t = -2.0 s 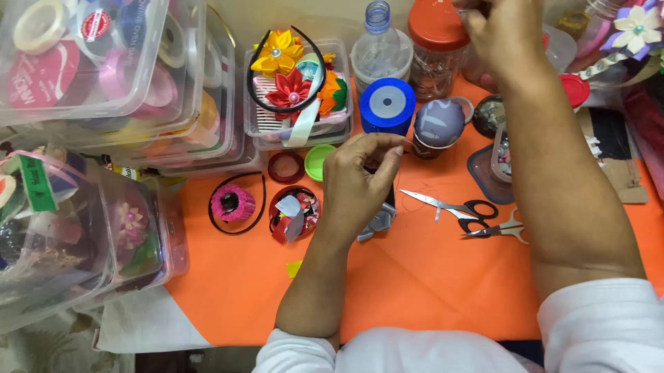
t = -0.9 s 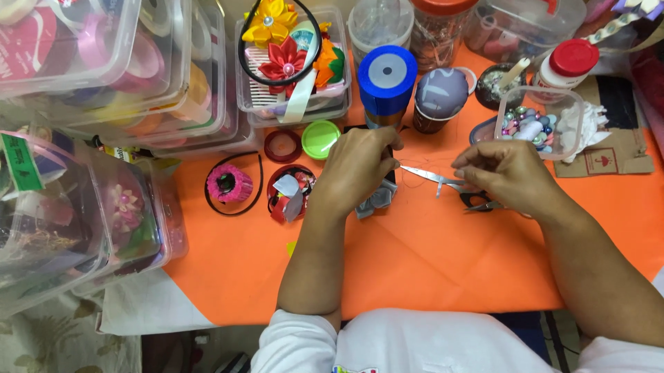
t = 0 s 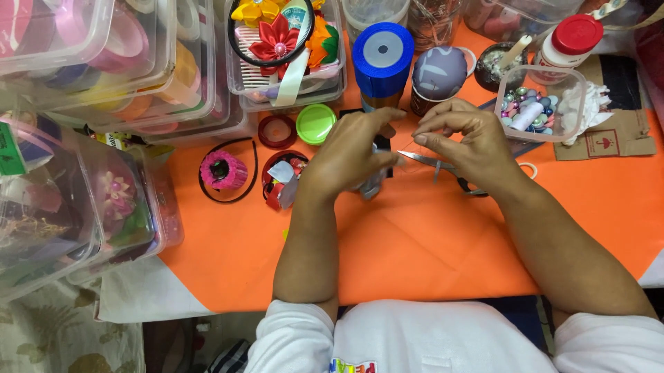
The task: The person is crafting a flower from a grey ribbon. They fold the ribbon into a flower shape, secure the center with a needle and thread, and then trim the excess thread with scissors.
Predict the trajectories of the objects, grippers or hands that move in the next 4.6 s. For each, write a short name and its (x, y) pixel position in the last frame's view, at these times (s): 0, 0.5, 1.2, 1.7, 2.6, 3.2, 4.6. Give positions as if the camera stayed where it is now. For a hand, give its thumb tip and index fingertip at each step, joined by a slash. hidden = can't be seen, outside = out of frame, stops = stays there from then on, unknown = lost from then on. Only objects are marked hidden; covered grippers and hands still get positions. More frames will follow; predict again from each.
grey ribbon flower: (371, 183) (382, 172) (378, 171) (421, 157) (487, 173) (481, 186) (428, 150)
sewing needle with thread: (413, 139) (417, 117) (431, 94) (452, 59) (561, 51) (527, 104) hidden
left hand: (396, 161)/(402, 117) (422, 127)/(429, 133) (428, 119)/(438, 124) (437, 129)/(448, 130) (458, 178)/(469, 134) (489, 164)/(481, 137) (432, 149)/(390, 50)
right hand: (418, 139)/(415, 134) (425, 112)/(421, 110) (436, 79)/(434, 85) (460, 50)/(458, 56) (587, 43)/(587, 39) (553, 101)/(545, 97) (420, 129)/(429, 109)

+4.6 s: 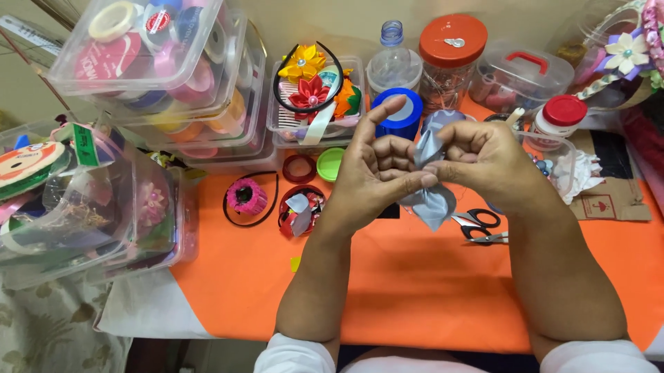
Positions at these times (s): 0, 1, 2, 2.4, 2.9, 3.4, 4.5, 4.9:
grey ribbon flower: (430, 178) (443, 130) (425, 146) (404, 138) (419, 141) (445, 132) (418, 155) (421, 146)
left hand: (433, 178)/(403, 102) (458, 153)/(443, 137) (422, 135)/(405, 127) (407, 130)/(387, 122) (419, 141)/(398, 130) (469, 194)/(465, 166) (440, 174)/(415, 122) (417, 147)/(409, 146)
right hand: (426, 168)/(434, 153) (439, 119)/(454, 117) (444, 124)/(446, 130) (462, 143)/(478, 131) (506, 153)/(492, 152) (467, 133)/(449, 123) (435, 150)/(436, 150) (442, 142)/(439, 140)

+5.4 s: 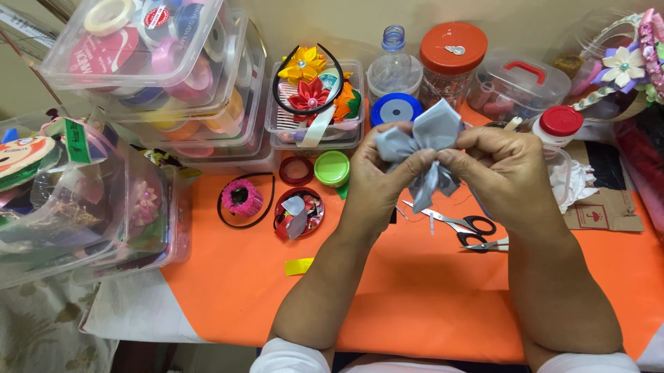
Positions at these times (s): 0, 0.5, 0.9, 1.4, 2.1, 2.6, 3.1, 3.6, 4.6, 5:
grey ribbon flower: (426, 151) (406, 147) (412, 149) (409, 149) (413, 171) (409, 181) (410, 190) (405, 195) (406, 163) (411, 168)
sewing needle with thread: hidden hidden hidden hidden (439, 160) (527, 144) (530, 159) (537, 161) (461, 168) (435, 170)
left hand: (429, 154)/(415, 132) (412, 144)/(398, 129) (414, 145)/(406, 139) (412, 144)/(400, 144) (422, 174)/(406, 151) (416, 184)/(413, 165) (423, 178)/(396, 173) (417, 188)/(409, 161) (418, 158)/(393, 123) (423, 167)/(404, 127)
right hand: (441, 152)/(443, 157) (393, 204)/(426, 150) (435, 153)/(437, 152) (425, 156)/(429, 158) (460, 178)/(446, 157) (579, 137)/(542, 138) (587, 158)/(549, 155) (593, 152)/(558, 157) (430, 193)/(441, 173) (446, 168)/(448, 171)

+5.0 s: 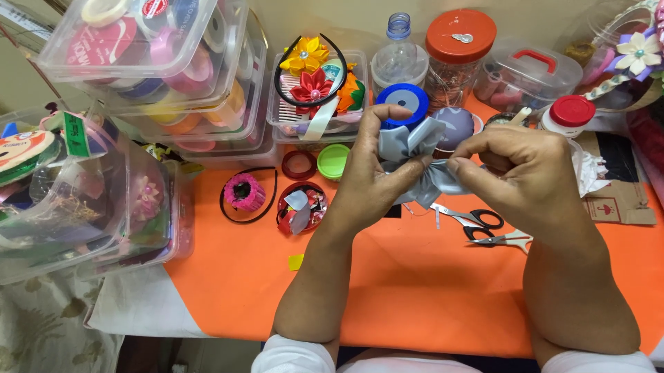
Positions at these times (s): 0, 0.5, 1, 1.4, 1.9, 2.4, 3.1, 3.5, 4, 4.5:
grey ribbon flower: (417, 161) (418, 168) (416, 171) (417, 173) (415, 165) (419, 184) (440, 181) (407, 133) (429, 147) (427, 163)
sewing needle with thread: (442, 163) (442, 158) (443, 152) (444, 154) (432, 156) (521, 108) hidden hidden hidden hidden
left hand: (429, 159)/(409, 117) (435, 169)/(405, 89) (425, 168)/(402, 88) (424, 173)/(405, 96) (420, 162)/(392, 91) (417, 184)/(413, 107) (432, 183)/(435, 107) (405, 129)/(359, 90) (433, 150)/(408, 103) (433, 156)/(423, 134)
right hand: (453, 160)/(455, 163) (454, 151)/(456, 152) (441, 154)/(444, 145) (449, 153)/(449, 157) (437, 158)/(446, 160) (556, 95)/(533, 98) (626, 100)/(596, 103) (515, 153)/(492, 156) (451, 141)/(445, 133) (445, 153)/(438, 148)

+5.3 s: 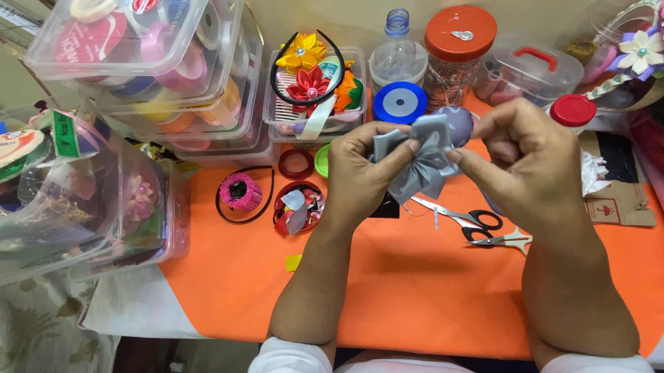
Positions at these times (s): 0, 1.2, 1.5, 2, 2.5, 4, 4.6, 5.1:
grey ribbon flower: (417, 157) (416, 157) (417, 159) (430, 166) (444, 147) (420, 147) (418, 150) (412, 157)
left hand: (416, 143)/(413, 133) (410, 138)/(387, 110) (407, 139)/(385, 132) (420, 151)/(416, 144) (437, 154)/(389, 92) (422, 139)/(360, 78) (421, 143)/(366, 79) (417, 148)/(372, 79)
right hand: (453, 147)/(480, 134) (450, 157)/(441, 156) (455, 154)/(448, 158) (438, 161)/(442, 143) (456, 128)/(461, 111) (428, 172)/(436, 159) (441, 157)/(436, 150) (453, 164)/(442, 154)

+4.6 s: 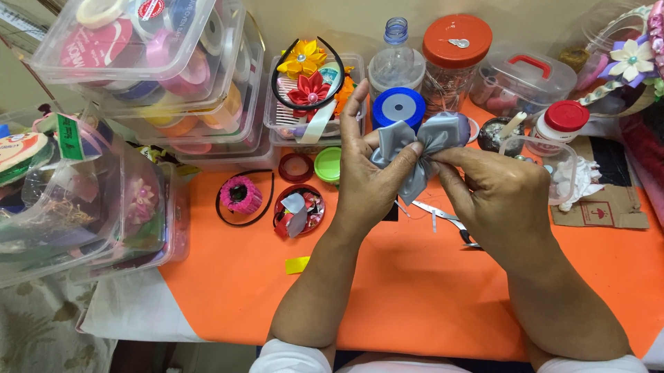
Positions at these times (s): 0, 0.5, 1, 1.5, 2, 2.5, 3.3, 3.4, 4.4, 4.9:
grey ribbon flower: (417, 153) (411, 161) (414, 168) (412, 171) (418, 176) (426, 167) (423, 164) stops
sewing needle with thread: (427, 159) (432, 164) (437, 166) (433, 174) (443, 172) (451, 165) (446, 167) (435, 163) (433, 166) (429, 163)
left hand: (420, 146)/(366, 84) (417, 151)/(372, 85) (422, 156)/(415, 149) (420, 154)/(409, 154) (421, 163)/(409, 159) (424, 154)/(414, 152) (423, 151)/(410, 149) stops
right hand: (439, 160)/(435, 153) (452, 167)/(441, 158) (453, 164)/(435, 155) (456, 176)/(442, 170) (467, 174)/(457, 168) (467, 165)/(460, 158) (478, 166)/(456, 161) (468, 162)/(445, 157) (447, 161)/(445, 164) (445, 159)/(440, 159)

